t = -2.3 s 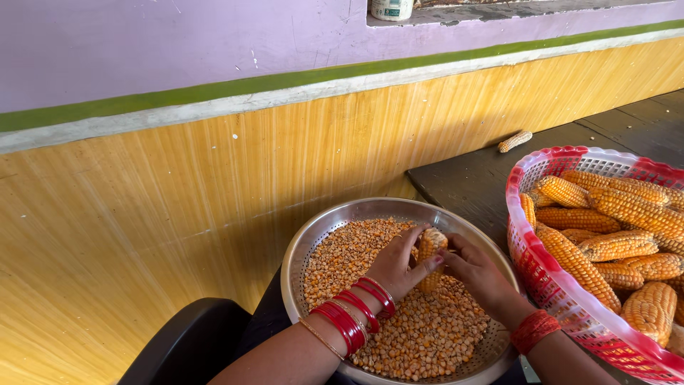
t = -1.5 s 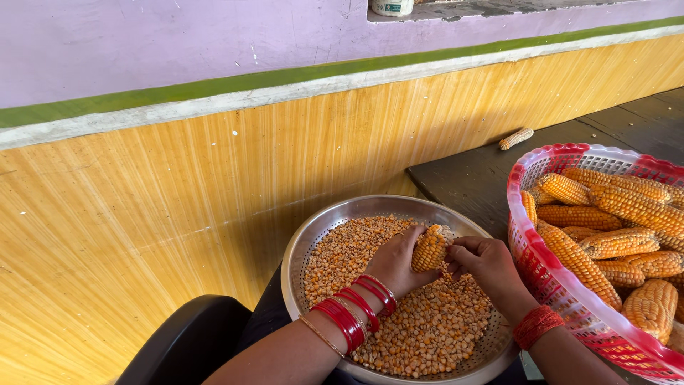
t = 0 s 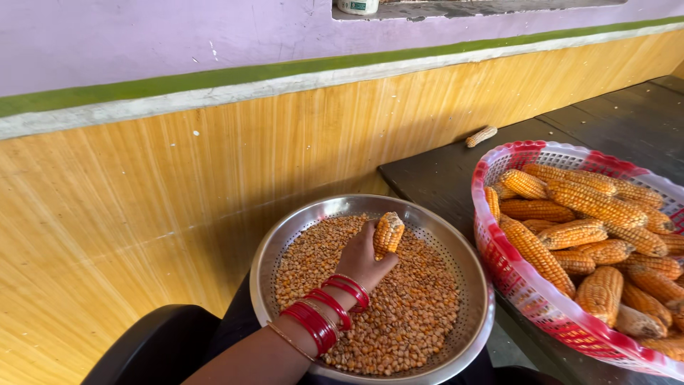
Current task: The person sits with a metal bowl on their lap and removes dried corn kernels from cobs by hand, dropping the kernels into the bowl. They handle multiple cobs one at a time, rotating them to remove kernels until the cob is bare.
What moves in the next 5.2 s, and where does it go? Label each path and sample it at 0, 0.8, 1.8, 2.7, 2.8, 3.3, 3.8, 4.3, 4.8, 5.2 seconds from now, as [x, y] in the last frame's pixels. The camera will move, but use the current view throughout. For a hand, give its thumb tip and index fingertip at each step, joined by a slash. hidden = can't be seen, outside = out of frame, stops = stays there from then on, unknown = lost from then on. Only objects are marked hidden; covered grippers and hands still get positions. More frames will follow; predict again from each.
orange dried corn cob: [387, 236] [386, 237] [395, 244] [400, 257] stops
left hand: [393, 254]/[381, 232] [393, 257]/[377, 231] [398, 264]/[384, 230] [407, 280]/[396, 239] [409, 281]/[398, 243] [411, 276]/[401, 249] [415, 282]/[396, 262] [411, 269]/[395, 242] [415, 281]/[405, 254] [411, 283]/[397, 246]
right hand: [482, 231]/[470, 234] [428, 230]/[416, 228] [421, 245]/[418, 240] [431, 257]/[421, 266] [425, 257]/[419, 269] [432, 256]/[421, 263] [424, 257]/[417, 269] [421, 257]/[414, 267] [426, 260]/[419, 271] [420, 259]/[415, 271]

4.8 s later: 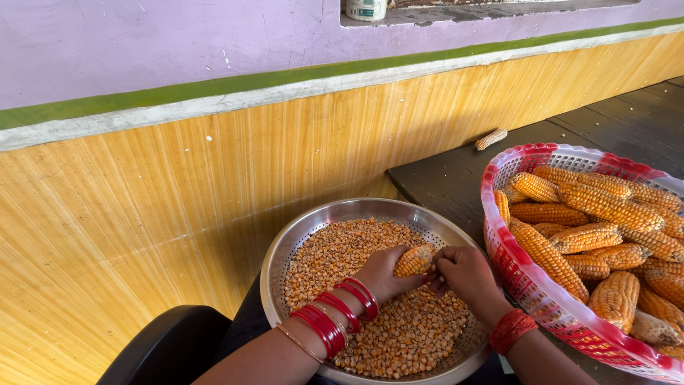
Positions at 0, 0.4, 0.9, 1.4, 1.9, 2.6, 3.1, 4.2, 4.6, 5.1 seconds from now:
orange dried corn cob: [414, 262] [413, 261] [406, 255] [404, 260] [402, 265] [404, 271] [406, 275] [413, 260] [415, 262] [414, 256]
left hand: [425, 282]/[415, 255] [421, 284]/[407, 247] [417, 266]/[402, 247] [401, 252]/[396, 264] [402, 253]/[398, 267] [406, 259]/[399, 276] [406, 261]/[400, 279] [421, 274]/[415, 246] [423, 280]/[413, 249] [424, 274]/[413, 243]
right hand: [437, 261]/[429, 272] [430, 260]/[425, 273] [442, 257]/[429, 261] [438, 251]/[429, 252] [422, 262]/[424, 251] [422, 268]/[426, 257] [427, 267]/[429, 262] [433, 257]/[423, 254] [433, 265]/[422, 255] [431, 253]/[421, 249]

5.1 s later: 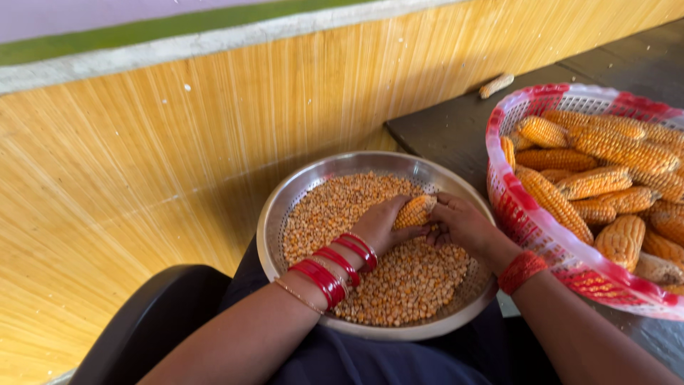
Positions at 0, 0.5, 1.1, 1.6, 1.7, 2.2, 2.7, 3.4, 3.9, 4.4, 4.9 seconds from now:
left hand: [424, 230]/[413, 199] [423, 236]/[411, 200] [425, 240]/[416, 206] stops
right hand: [431, 210]/[421, 206] [433, 218]/[420, 206] [432, 226]/[422, 210] [433, 218]/[429, 225] [431, 219]/[427, 225] [432, 225]/[421, 210] [430, 226]/[419, 210] [432, 226]/[419, 211] [430, 229]/[422, 212] [430, 227]/[421, 211] [424, 227]/[419, 214]

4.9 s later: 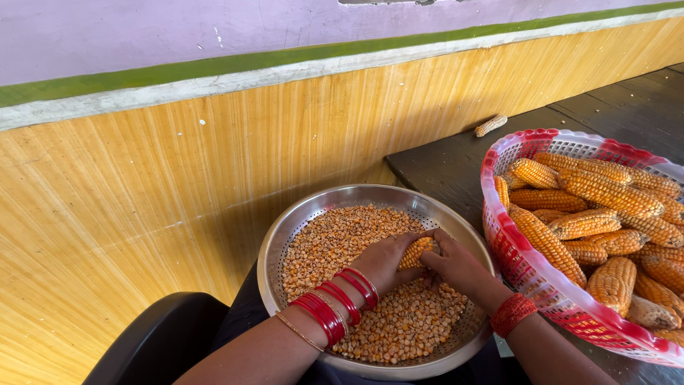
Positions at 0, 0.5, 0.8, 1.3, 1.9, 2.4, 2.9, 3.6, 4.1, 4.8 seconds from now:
right hand: [424, 255]/[419, 242] [424, 258]/[419, 241] [430, 249]/[419, 239] [437, 247]/[428, 250] [436, 245]/[428, 250] [433, 253]/[421, 245] [429, 254]/[422, 239] stops

